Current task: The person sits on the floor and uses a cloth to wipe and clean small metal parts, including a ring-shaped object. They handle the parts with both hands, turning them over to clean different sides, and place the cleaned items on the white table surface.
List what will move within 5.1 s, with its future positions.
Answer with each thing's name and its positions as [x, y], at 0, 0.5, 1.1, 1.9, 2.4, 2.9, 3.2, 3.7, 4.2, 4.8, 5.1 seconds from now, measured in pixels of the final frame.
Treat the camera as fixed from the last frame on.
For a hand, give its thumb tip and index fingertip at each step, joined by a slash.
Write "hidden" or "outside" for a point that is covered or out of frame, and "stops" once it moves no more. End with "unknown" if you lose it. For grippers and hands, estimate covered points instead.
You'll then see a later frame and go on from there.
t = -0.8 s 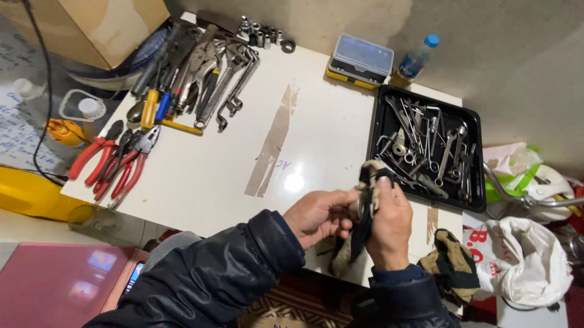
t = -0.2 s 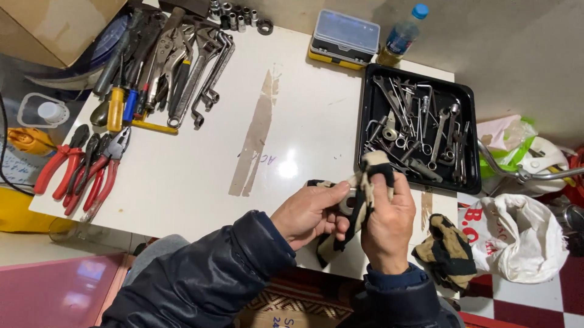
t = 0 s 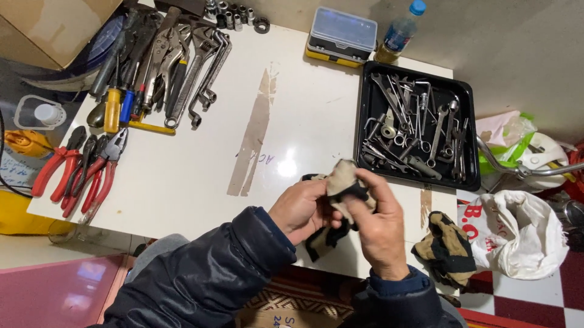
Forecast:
black and beige striped cloth: [343, 193] [348, 191] [360, 206] [347, 200] [353, 199] [343, 199] [344, 202] [345, 199] [344, 204] stops
ring-shaped silver metal part: [345, 197] [343, 191] [340, 184] hidden hidden hidden hidden hidden hidden hidden hidden
left hand: [338, 180]/[349, 193] [340, 182]/[348, 196] [331, 173]/[344, 183] [338, 188]/[345, 195] [344, 196]/[348, 210] [331, 178]/[340, 178] [335, 184]/[338, 180] [337, 188]/[340, 183] [339, 184]/[344, 186] [338, 190]/[340, 187] [341, 194]/[339, 195]
right hand: [346, 198]/[351, 172] [348, 186]/[349, 170] [377, 179]/[366, 182] [352, 187]/[350, 197] [353, 182]/[352, 196] [350, 182]/[345, 183] [347, 187]/[341, 199] [350, 191]/[346, 173] [347, 194]/[345, 179] [349, 193]/[348, 175] [352, 189]/[348, 179]

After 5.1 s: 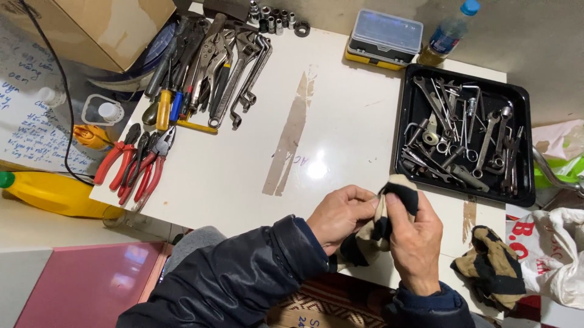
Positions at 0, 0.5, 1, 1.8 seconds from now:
left hand: [378, 202]/[375, 202] [382, 218]/[386, 208] [377, 220]/[379, 224] [371, 191]/[371, 186]
right hand: [391, 197]/[387, 187] [399, 197]/[395, 188] [397, 193]/[397, 178] [407, 193]/[395, 181]

